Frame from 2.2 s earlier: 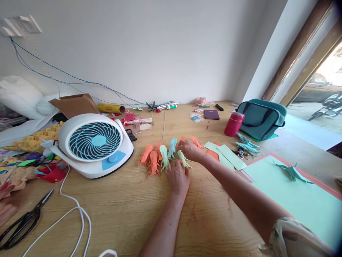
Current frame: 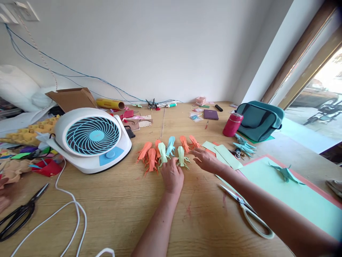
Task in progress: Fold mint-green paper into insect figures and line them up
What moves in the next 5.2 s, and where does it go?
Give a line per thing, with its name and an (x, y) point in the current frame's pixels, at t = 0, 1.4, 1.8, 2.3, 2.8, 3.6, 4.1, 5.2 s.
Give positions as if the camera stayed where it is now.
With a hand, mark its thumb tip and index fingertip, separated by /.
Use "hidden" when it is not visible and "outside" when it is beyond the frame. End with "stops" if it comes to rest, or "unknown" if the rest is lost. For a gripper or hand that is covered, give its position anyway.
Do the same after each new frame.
mint-green paper strip: (228, 184) (228, 184) (228, 184) (228, 184) (228, 184) (231, 181) (221, 159) (228, 216)
white-handled scissors: (247, 209) (247, 209) (247, 209) (247, 209) (247, 209) (247, 209) (247, 209) (217, 216)
left hand: (175, 168)/(178, 162) (167, 165)/(167, 157) (166, 164)/(168, 157) (162, 162)/(163, 156) (169, 165)/(171, 160) (189, 204)/(196, 204) (188, 204)/(195, 205) (220, 247)/(226, 235)
right hand: (196, 158)/(188, 154) (190, 165)/(186, 155) (191, 163)/(187, 153) (196, 190)/(187, 179) (194, 205)/(185, 202) (239, 189)/(243, 188) (228, 161)/(226, 155) (239, 230)/(239, 241)

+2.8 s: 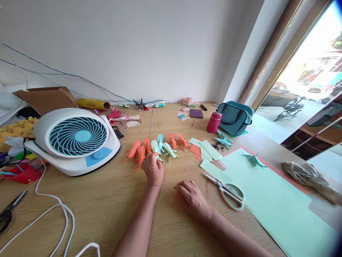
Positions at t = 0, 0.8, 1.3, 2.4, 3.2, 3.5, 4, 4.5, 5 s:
mint-green paper strip: (216, 172) (212, 170) (204, 152) (207, 195) (199, 201) (216, 207) (218, 179) (186, 186) (191, 170)
white-handled scissors: (226, 191) (226, 191) (226, 191) (201, 201) (195, 196) (166, 186) (159, 191) stops
left hand: (157, 161)/(159, 155) (176, 193)/(182, 191) (175, 193)/(181, 192) (202, 223)/(207, 213) (189, 197)/(193, 194) (158, 184)/(160, 182) (150, 189)/(152, 187) stops
right hand: (180, 192)/(172, 191) (218, 176)/(221, 175) (209, 153)/(208, 149) (215, 205)/(215, 214) (204, 207)/(202, 213) (215, 211)/(213, 214) (226, 187)/(225, 186) (195, 202)/(188, 200) (197, 182)/(191, 181)

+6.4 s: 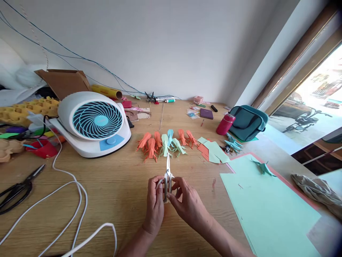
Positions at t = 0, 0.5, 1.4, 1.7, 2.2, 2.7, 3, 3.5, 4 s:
white-handled scissors: (168, 180) (201, 165) (216, 155) stops
stack of mint-green paper sheets: (267, 216) (267, 216) (267, 216) (267, 216) (267, 216) (271, 224) (270, 218) (273, 218) (266, 216)
left hand: (162, 183)/(165, 180) (180, 194)/(180, 180) (180, 193)/(181, 184) (180, 192)/(181, 184) (180, 192)/(180, 182) (182, 192)/(181, 182) (183, 194)/(183, 184) (183, 194)/(183, 185) (182, 195)/(184, 187)
right hand: (170, 196)/(169, 186) (199, 173)/(201, 165) (189, 154)/(186, 148) (186, 157)/(182, 152) (197, 169)/(194, 161) outside/(265, 239) (263, 246)/(263, 224) (270, 249)/(273, 229) (290, 227)/(300, 232)

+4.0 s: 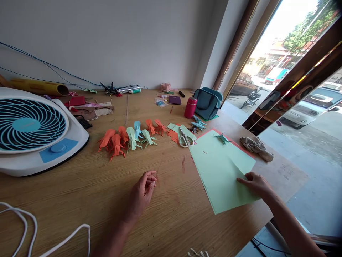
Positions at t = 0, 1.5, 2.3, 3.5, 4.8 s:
stack of mint-green paper sheets: (224, 175) (227, 131) (169, 182) (174, 177) (178, 177)
single mint-green paper sheet: hidden (227, 131) (169, 182) (174, 177) (178, 177)
left hand: (153, 181)/(155, 174) (153, 183)/(157, 178) (149, 178)/(147, 189) (155, 178)/(142, 193) (152, 181)/(151, 187)
right hand: (238, 177)/(244, 178) (249, 126)/(244, 123) (195, 166)/(190, 164) (198, 168)/(195, 169) (200, 168)/(202, 171)

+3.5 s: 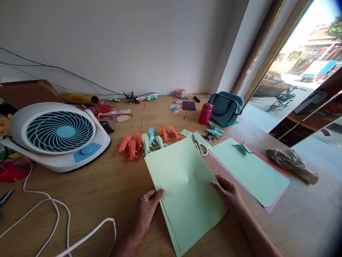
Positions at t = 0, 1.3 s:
left hand: (165, 189)/(152, 203) (163, 191)/(161, 197)
right hand: (212, 183)/(210, 183) (215, 183)/(217, 187)

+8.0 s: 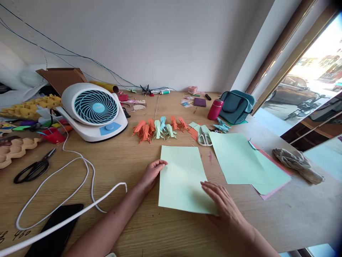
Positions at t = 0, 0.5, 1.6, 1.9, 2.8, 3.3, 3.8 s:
single mint-green paper sheet: (184, 178) (186, 183) (179, 169) (182, 166) (185, 161) (184, 165) (187, 165)
left hand: (167, 165)/(168, 166) (166, 173)/(168, 172) (167, 152)/(165, 153) (168, 154)/(168, 154) (172, 148)/(170, 152) (172, 149)/(170, 145) (173, 149)/(170, 147)
right hand: (206, 209)/(200, 188) (214, 197)/(206, 187) (199, 171)/(209, 178) (200, 166)/(210, 175) (206, 158)/(203, 152) (202, 156)/(198, 158) (203, 157)/(203, 162)

